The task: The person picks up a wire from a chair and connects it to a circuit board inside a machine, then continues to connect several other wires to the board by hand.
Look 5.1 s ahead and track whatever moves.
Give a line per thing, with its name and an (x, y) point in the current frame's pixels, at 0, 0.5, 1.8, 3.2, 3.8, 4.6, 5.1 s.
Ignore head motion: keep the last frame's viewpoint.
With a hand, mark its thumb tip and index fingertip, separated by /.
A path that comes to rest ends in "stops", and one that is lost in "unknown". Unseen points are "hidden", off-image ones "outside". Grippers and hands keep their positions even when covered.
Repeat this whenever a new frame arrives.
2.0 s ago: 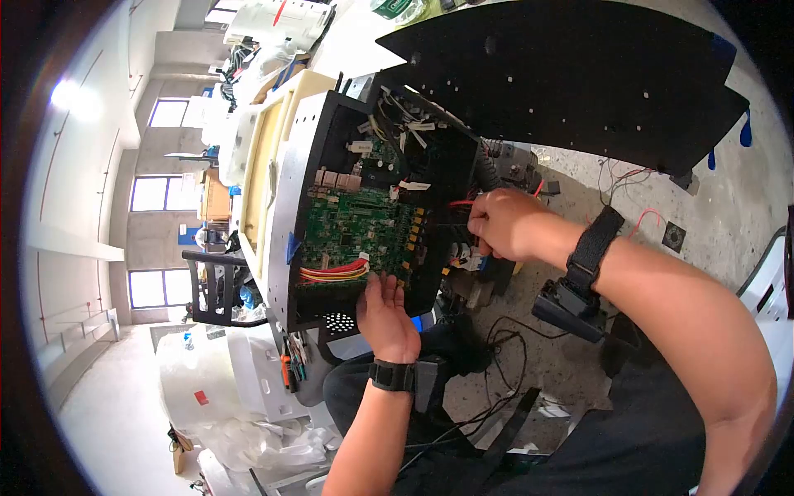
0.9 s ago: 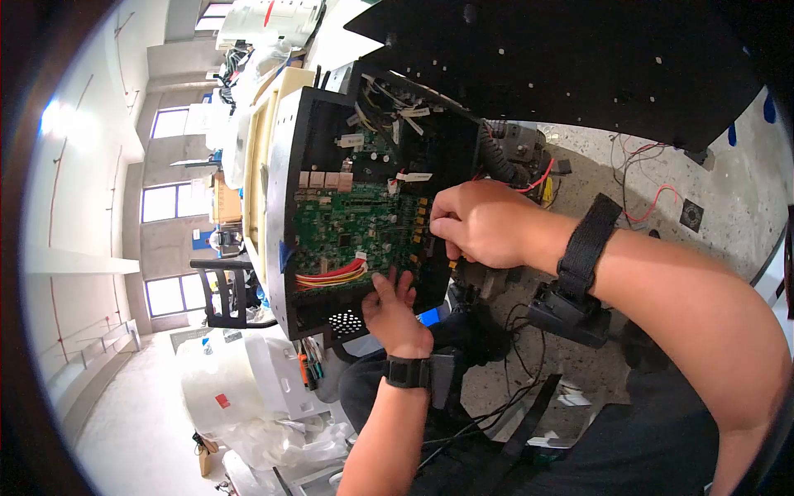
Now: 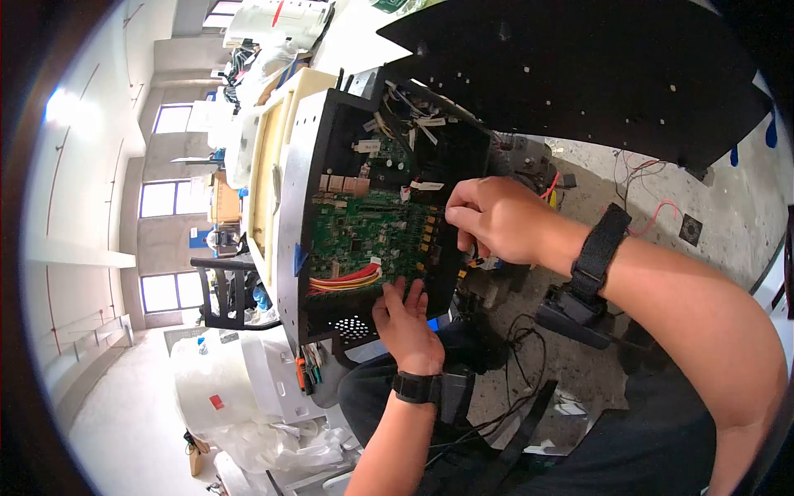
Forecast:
bundle of thin black wires with connectors: (463, 246) (455, 247) (428, 262) (431, 257) (460, 311) (437, 311) (425, 311)
left hand: (385, 286)/(390, 282) (413, 305)/(390, 293) (407, 312)/(392, 296) (355, 297)/(379, 297) (471, 327)/(484, 315) (424, 311)/(441, 302) (413, 312)/(432, 302)
right hand: (452, 215)/(456, 224) (442, 219)/(446, 226) (415, 231)/(421, 235) (406, 229)/(413, 235) (459, 294)/(470, 293) (443, 312)/(449, 321) (423, 314)/(428, 322)

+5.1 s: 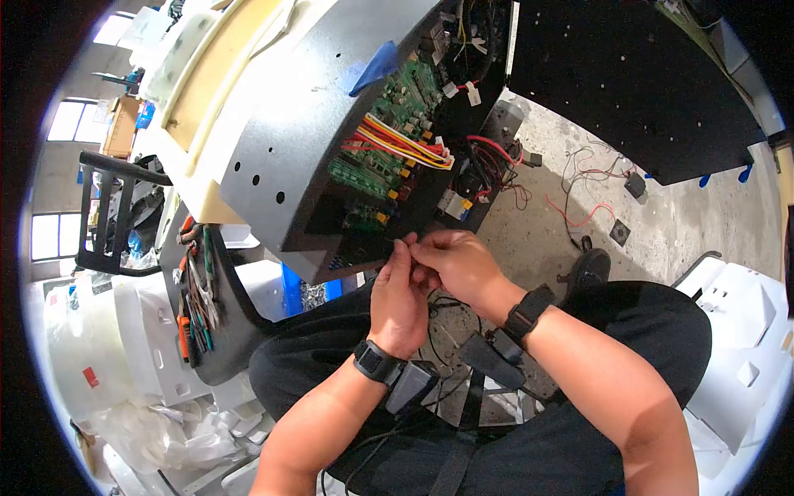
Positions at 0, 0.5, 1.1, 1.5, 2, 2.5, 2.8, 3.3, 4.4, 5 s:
left hand: (399, 244)/(418, 236) (393, 248)/(412, 240) (390, 247)/(411, 245) (384, 249)/(405, 245) (384, 257)/(401, 245) (380, 254)/(400, 248) (383, 249)/(404, 243) (388, 245)/(411, 241) (389, 243)/(412, 246) (392, 245)/(412, 248)
right hand: (413, 248)/(413, 261) (407, 247)/(404, 264) (405, 245)/(398, 271) (403, 256)/(406, 267) (401, 258)/(405, 266) (407, 278)/(411, 268) (410, 264)/(418, 272) (416, 264)/(422, 252) (413, 254)/(422, 253) (421, 263)/(422, 254)

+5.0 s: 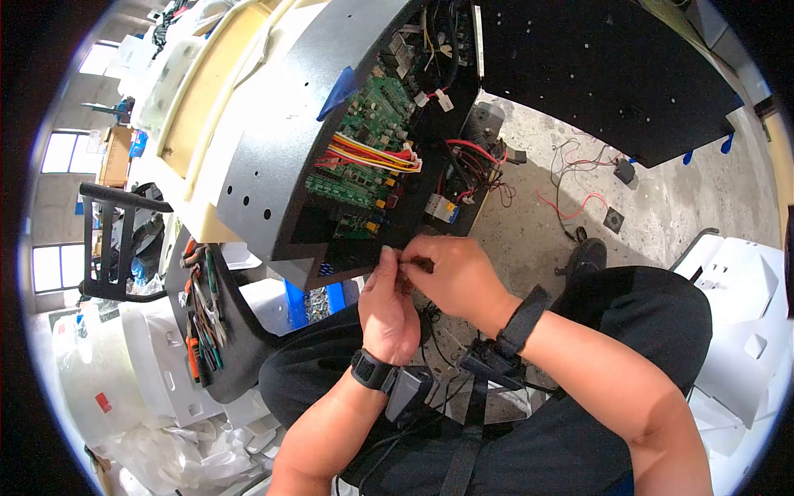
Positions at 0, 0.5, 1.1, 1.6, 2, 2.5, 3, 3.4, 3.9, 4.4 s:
right hand: (411, 267)/(412, 258) (404, 249)/(404, 270) (422, 233)/(419, 245) (408, 247)/(412, 244) (410, 238)/(415, 248) (410, 265)/(410, 253) (422, 233)/(422, 257) (407, 261)/(408, 261) (406, 250)/(402, 256) (408, 251)/(418, 252)

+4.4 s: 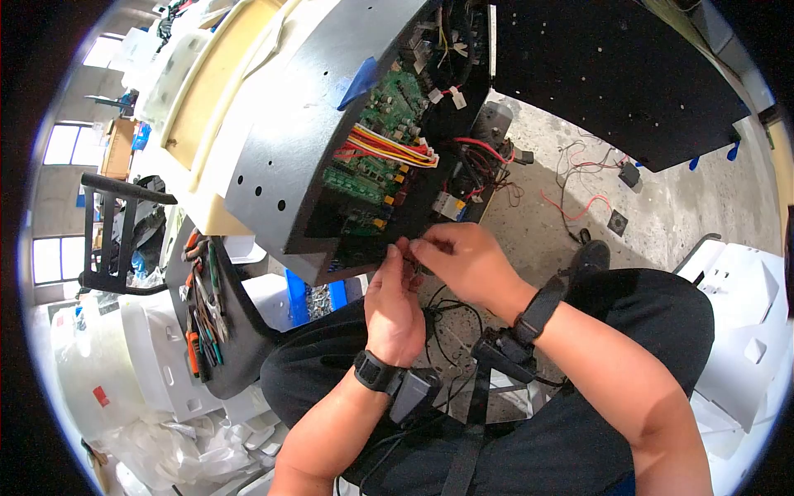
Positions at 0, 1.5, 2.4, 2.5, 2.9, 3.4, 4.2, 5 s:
bundle of thin black wires with connectors: (409, 253) (460, 261) (427, 253) (424, 250) stops
left hand: (390, 250)/(407, 242) (455, 255)/(462, 259) (421, 253)/(433, 255) (418, 253)/(430, 252) (416, 252)/(429, 250) (417, 252)/(429, 251) (416, 251)/(428, 250) (414, 259)/(425, 256)
right hand: (418, 248)/(427, 249) (470, 273)/(477, 276) (437, 255)/(435, 259) (433, 254)/(433, 259) (430, 253)/(429, 260) (431, 251)/(431, 258) (430, 251)/(429, 257) (427, 252)/(424, 265)

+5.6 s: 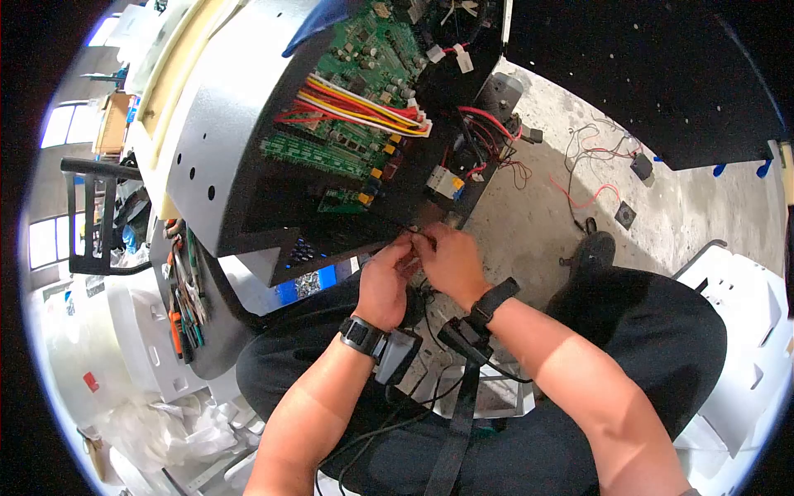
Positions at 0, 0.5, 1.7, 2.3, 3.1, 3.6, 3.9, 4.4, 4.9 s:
bundle of thin black wires with connectors: (412, 233) (412, 236) (413, 233) (413, 237) (418, 230) (419, 221) (421, 219) stops
left hand: (405, 247)/(417, 235) (397, 239)/(411, 244) (410, 237)/(406, 250) (407, 235)/(403, 249) (403, 232)/(409, 245) (404, 230)/(416, 239) stops
right hand: (419, 236)/(425, 239) (416, 230)/(411, 248) (427, 255)/(424, 245) (420, 241)/(420, 256) (419, 235)/(419, 258) (419, 241)/(424, 239) (421, 251)/(426, 247) (423, 231)/(428, 239) (431, 228)/(427, 254)

